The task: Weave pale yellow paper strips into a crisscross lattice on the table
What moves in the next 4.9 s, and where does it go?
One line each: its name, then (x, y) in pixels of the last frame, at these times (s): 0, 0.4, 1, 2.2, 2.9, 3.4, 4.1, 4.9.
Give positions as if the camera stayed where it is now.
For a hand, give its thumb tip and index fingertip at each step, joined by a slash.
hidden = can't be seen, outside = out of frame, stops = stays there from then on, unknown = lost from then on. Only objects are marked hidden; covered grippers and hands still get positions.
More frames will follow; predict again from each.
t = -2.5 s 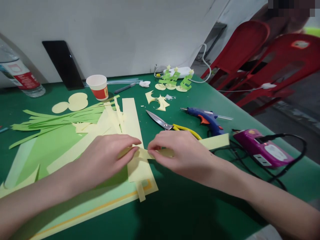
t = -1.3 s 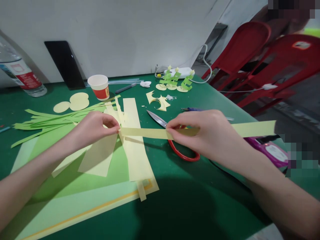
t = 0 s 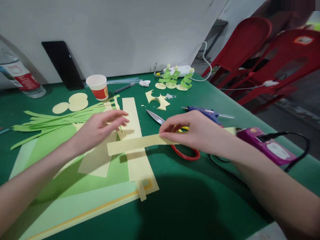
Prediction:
folded pale yellow paper strip: (160, 139) (148, 150) (140, 131) (126, 139) (144, 171) (131, 137) (140, 149) (144, 137)
left hand: (126, 118)/(129, 119) (140, 153)/(135, 164) (117, 137)/(115, 139) (131, 138)/(121, 149) (145, 164)/(130, 174) (129, 140)/(120, 150) (140, 148)/(141, 150) (103, 117)/(102, 120)
right hand: (164, 134)/(163, 142) (148, 147)/(145, 151) (173, 121)/(174, 127) (179, 108)/(179, 111) (147, 161)/(148, 165) (187, 114)/(189, 122) (144, 149)/(150, 158) unknown

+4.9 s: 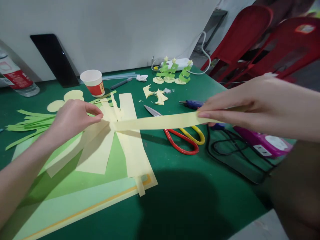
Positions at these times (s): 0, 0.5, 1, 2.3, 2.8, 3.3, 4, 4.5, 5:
folded pale yellow paper strip: (141, 133) (143, 125) (127, 130) (122, 90) (129, 93) (125, 87) (134, 98) (135, 107) (138, 109)
scissors with red and yellow handles: (170, 127) (170, 127) (171, 122) (190, 131) (180, 137) (178, 134) (177, 135) (177, 142) (177, 144)
left hand: (99, 114)/(98, 117) (137, 138)/(140, 146) (138, 133)/(136, 161) (118, 63)/(121, 77) (128, 71)/(129, 83) (131, 85)/(137, 89) (148, 101)/(144, 112) (147, 125)/(144, 135) (149, 129)/(144, 140)

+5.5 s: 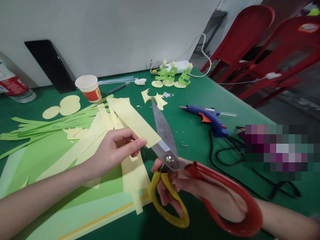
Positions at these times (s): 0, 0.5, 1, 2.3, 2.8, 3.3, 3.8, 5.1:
folded pale yellow paper strip: (134, 120) (134, 120) (135, 121) (138, 125) (141, 125) (139, 124) (140, 127) (139, 132)
left hand: (145, 141)/(140, 153) (145, 141)/(140, 152) (147, 144)/(141, 154) (146, 139)/(146, 150) (141, 133)/(138, 141) (140, 134)/(137, 142) (141, 135)/(139, 143) (138, 134)/(136, 140)
right hand: (174, 177)/(159, 176) (170, 173)/(156, 177) (176, 188)/(152, 175) (174, 171)/(155, 173) (175, 174)/(154, 174) (172, 175)/(156, 178) (175, 185)/(152, 174) (176, 186)/(152, 177)

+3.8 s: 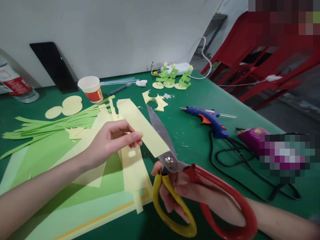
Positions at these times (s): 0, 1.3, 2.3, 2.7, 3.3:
folded pale yellow paper strip: (142, 127) (141, 132) (138, 130) (136, 125) (123, 106)
scissors with red and yellow handles: (175, 168) (175, 170) (176, 171) (175, 168) (180, 135)
left hand: (142, 135)/(140, 143) (139, 133)/(138, 140) (139, 132)/(135, 137) (132, 124)/(133, 129) (116, 101)/(120, 108)
right hand: (175, 183)/(153, 173) (176, 185)/(153, 176) (171, 177)/(162, 184) (176, 183)/(154, 173) (171, 135)/(178, 130)

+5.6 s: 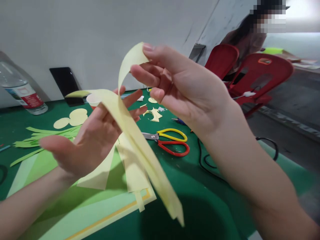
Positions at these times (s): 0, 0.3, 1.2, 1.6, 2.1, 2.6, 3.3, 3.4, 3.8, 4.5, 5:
folded pale yellow paper strip: (127, 127) (114, 128) (135, 137) (163, 136) (152, 105) (157, 123) (145, 140) (146, 141) (148, 143) (146, 147) (147, 154)
right hand: (141, 50)/(154, 65) (133, 66)/(138, 84) (136, 106)/(151, 116) (172, 83)/(176, 90) (167, 104)/(168, 107) (152, 131)/(149, 125) (149, 138)/(149, 143) (152, 136)/(152, 141) (156, 140)/(153, 144) (154, 141)/(151, 144) (152, 151)/(151, 155)

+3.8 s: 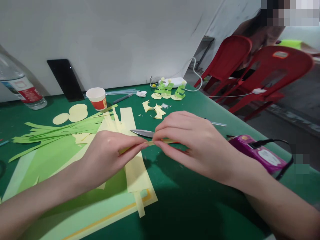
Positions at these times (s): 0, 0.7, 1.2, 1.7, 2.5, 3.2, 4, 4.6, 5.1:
folded pale yellow paper strip: (150, 143) (147, 147) (148, 155) (140, 140) (144, 158) (138, 138) (144, 148) (173, 126) (166, 142)
left hand: (146, 146)/(147, 150) (146, 148)/(143, 157) (147, 154)/(141, 166) (131, 138)/(123, 154) (143, 155)/(133, 167) (132, 140)/(127, 150) (139, 145)/(145, 147) (123, 130)/(122, 134) (125, 122)/(127, 122)
right hand: (160, 141)/(156, 144) (156, 141)/(153, 144) (154, 151)/(153, 156) (179, 132)/(184, 138) (148, 153)/(147, 157) (182, 126)/(184, 131) (149, 143)/(149, 148) (179, 122)/(179, 129) (165, 138)/(165, 147)

